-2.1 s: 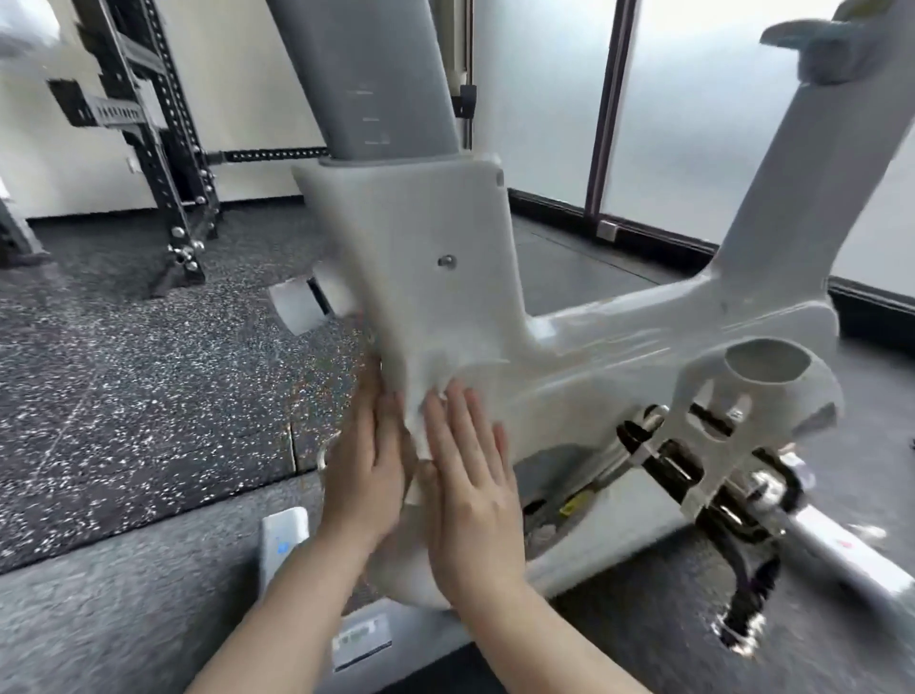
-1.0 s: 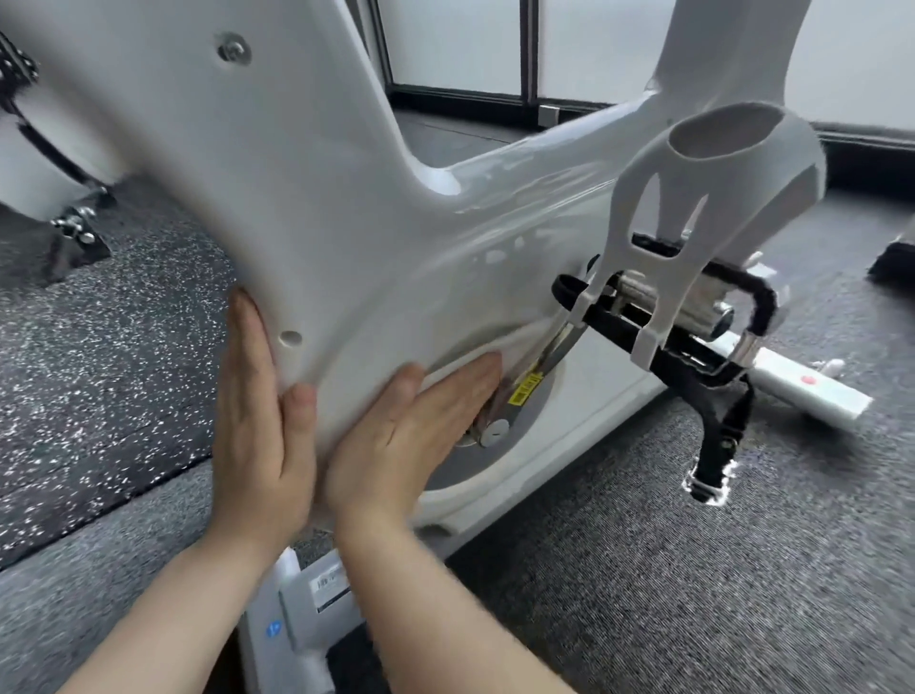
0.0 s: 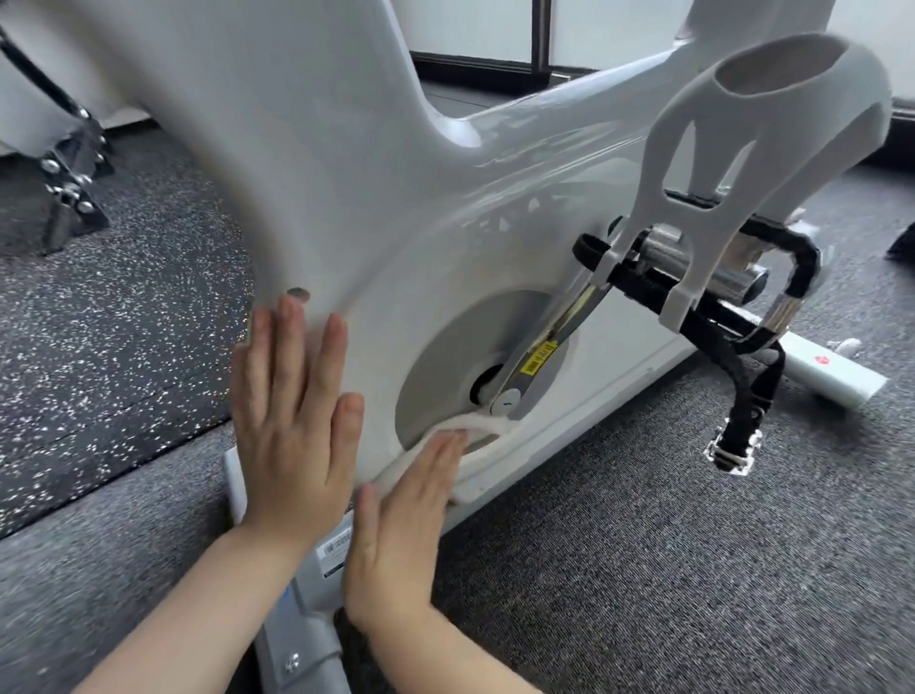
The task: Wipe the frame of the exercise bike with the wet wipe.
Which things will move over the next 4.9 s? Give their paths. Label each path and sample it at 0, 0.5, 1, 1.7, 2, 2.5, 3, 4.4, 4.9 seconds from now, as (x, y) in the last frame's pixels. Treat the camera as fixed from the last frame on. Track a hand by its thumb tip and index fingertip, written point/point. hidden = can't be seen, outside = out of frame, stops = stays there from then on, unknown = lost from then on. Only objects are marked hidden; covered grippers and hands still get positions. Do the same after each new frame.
white wet wipe: (446, 439) (473, 496) (438, 389) (301, 285) (546, 396) (804, 293) (661, 181) (770, 263) (730, 299)
left hand: (354, 386)/(331, 307) (357, 397)/(327, 307) (329, 392)/(312, 302) (331, 348)/(251, 250) (585, 237)/(617, 89) (721, 127)/(658, 36) (680, 133)/(625, 82) (662, 154)/(685, 100) (659, 153)/(680, 101)
right hand: (372, 479)/(442, 428) (482, 467)/(452, 475) (348, 421)/(435, 375) (336, 353)/(299, 304) (542, 413)/(480, 370) (803, 297)/(776, 287) (628, 243)/(660, 178) (746, 247)/(749, 257) unknown

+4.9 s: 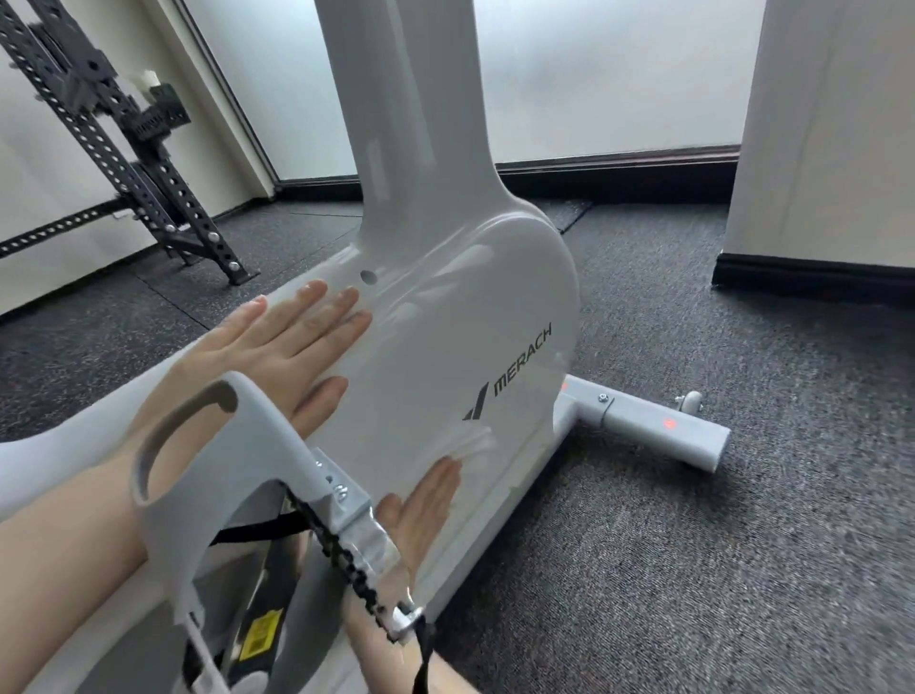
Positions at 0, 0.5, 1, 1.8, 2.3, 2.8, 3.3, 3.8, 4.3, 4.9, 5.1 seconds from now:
white wet wipe: (545, 411) (513, 465) (554, 399) (476, 209) (450, 60) (452, 28) (364, 217) (516, 188) outside (535, 370) (487, 246)
left hand: (333, 370)/(353, 305) (336, 372)/(366, 311) (337, 373)/(366, 313) (332, 378)/(289, 307) (337, 375)/(297, 294) (328, 358)/(295, 302) (296, 339)/(257, 315) (298, 342)/(258, 317) (296, 345)/(259, 322) (298, 344)/(255, 315) (295, 340)/(253, 308)

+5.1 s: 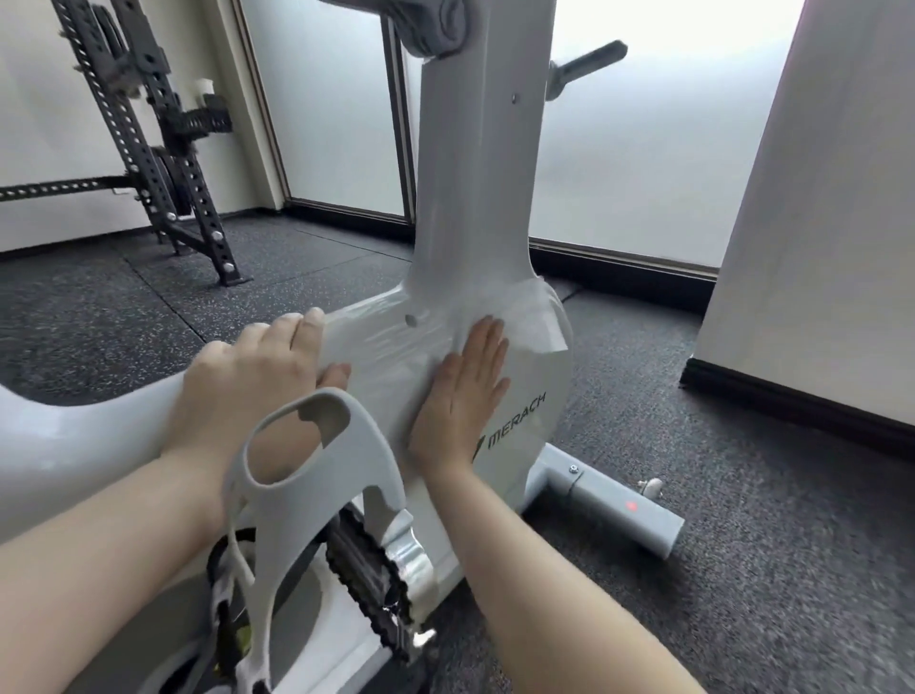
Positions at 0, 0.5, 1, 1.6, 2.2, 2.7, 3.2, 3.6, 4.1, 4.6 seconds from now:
white wet wipe: (515, 318) (546, 388) (298, 305) outside outside outside outside outside outside outside
left hand: (338, 365)/(299, 327) (333, 369)/(296, 336) (144, 514)/(166, 436) outside outside outside outside outside outside outside
right hand: (455, 354)/(488, 320) (502, 374)/(533, 370) (309, 353)/(283, 307) outside outside outside outside outside outside outside

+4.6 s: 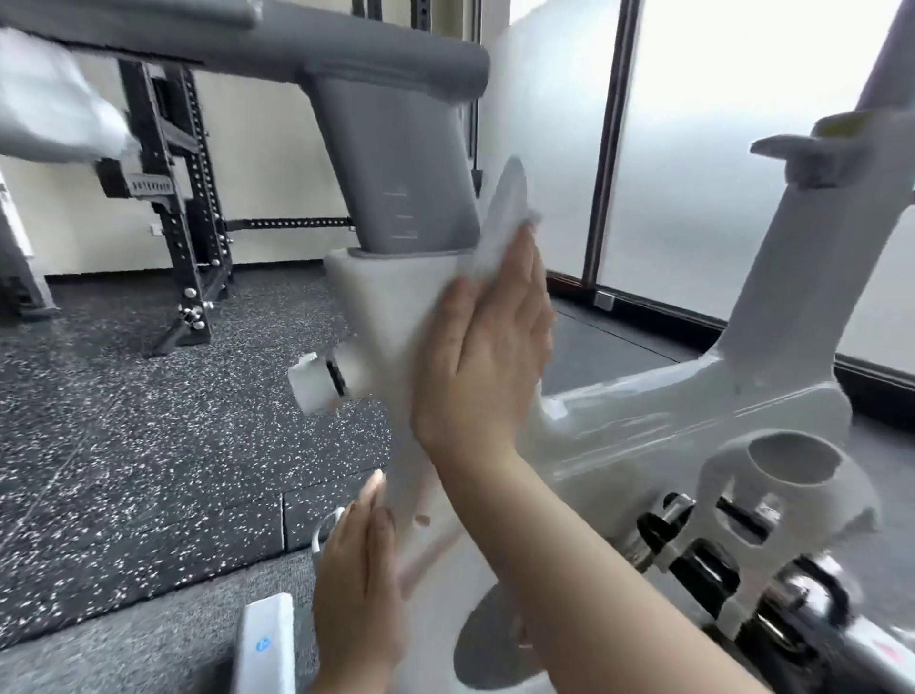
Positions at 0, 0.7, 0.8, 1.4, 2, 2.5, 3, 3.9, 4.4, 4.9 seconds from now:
white wet wipe: (503, 222) (526, 300) (511, 245) (531, 436) (579, 385) (536, 445) (582, 510) (531, 666) (634, 576) (756, 386)
left hand: (378, 510)/(389, 468) (378, 513)/(389, 470) (378, 512)/(391, 472) (370, 513)/(381, 474) (363, 516)/(382, 483) (370, 513)/(386, 478) (366, 514)/(376, 475) (460, 598)/(476, 538) (457, 590)/(471, 530) (606, 417)/(620, 363)
right hand: (470, 277)/(528, 228) (541, 294)/(513, 286) (514, 277)/(528, 244) (477, 513)/(516, 439) (567, 398)/(568, 370) (486, 505)/(534, 444) (521, 545)/(578, 519) (519, 693)/(540, 641) (614, 578)/(619, 556) (684, 434)/(744, 391)

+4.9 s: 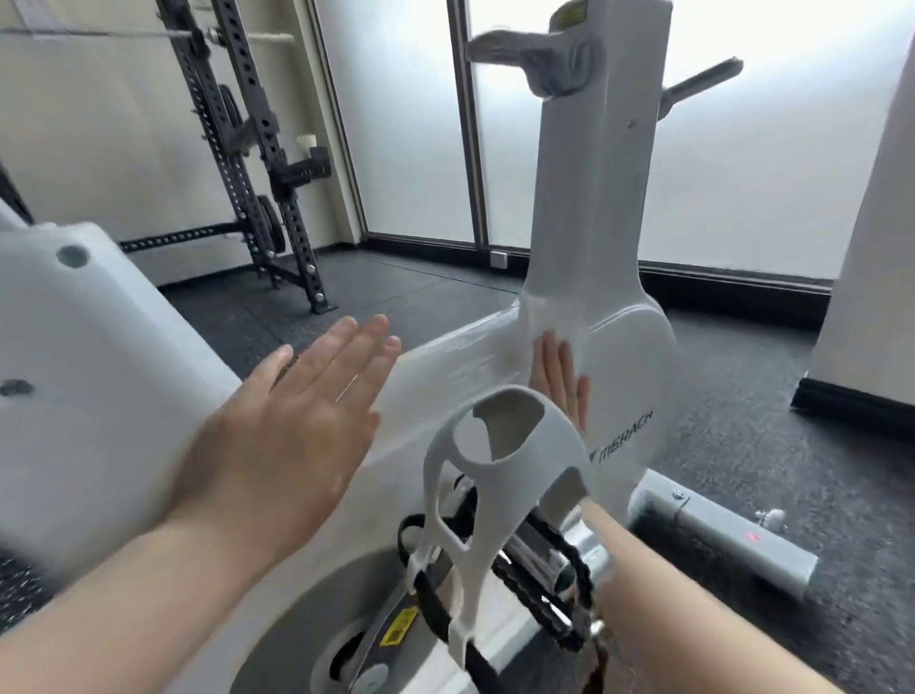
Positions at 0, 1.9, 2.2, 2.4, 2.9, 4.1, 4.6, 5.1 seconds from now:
white wet wipe: (555, 326) hidden (568, 341) (498, 300) (520, 291) (284, 361) outside hidden

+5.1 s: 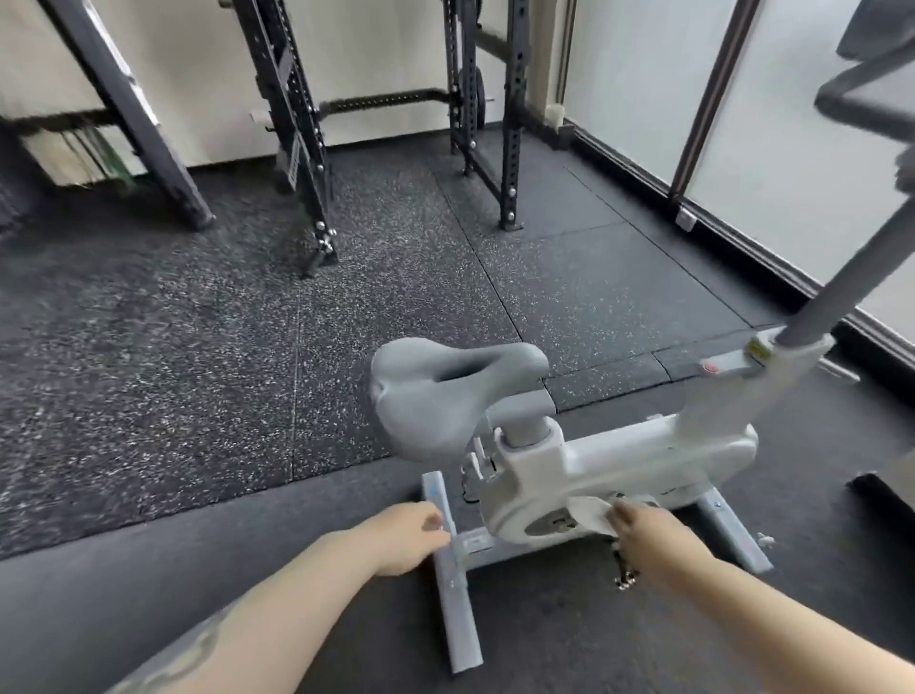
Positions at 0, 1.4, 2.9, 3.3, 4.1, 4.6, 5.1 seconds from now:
white wet wipe: (592, 514) (422, 386) (517, 350) (459, 333) (419, 360) (445, 419) (430, 391)
left hand: (451, 531)/(447, 514) (417, 340)/(458, 342) (401, 346)/(445, 342) (407, 348)/(435, 333) (397, 336)/(429, 353) (417, 371)/(462, 368) (413, 345)/(463, 358)
right hand: (608, 513)/(620, 536) (389, 419)/(415, 380) (491, 354)/(531, 349) (452, 345)/(464, 338) (380, 367)/(420, 366) (430, 405)/(459, 437) (412, 368)/(441, 394)

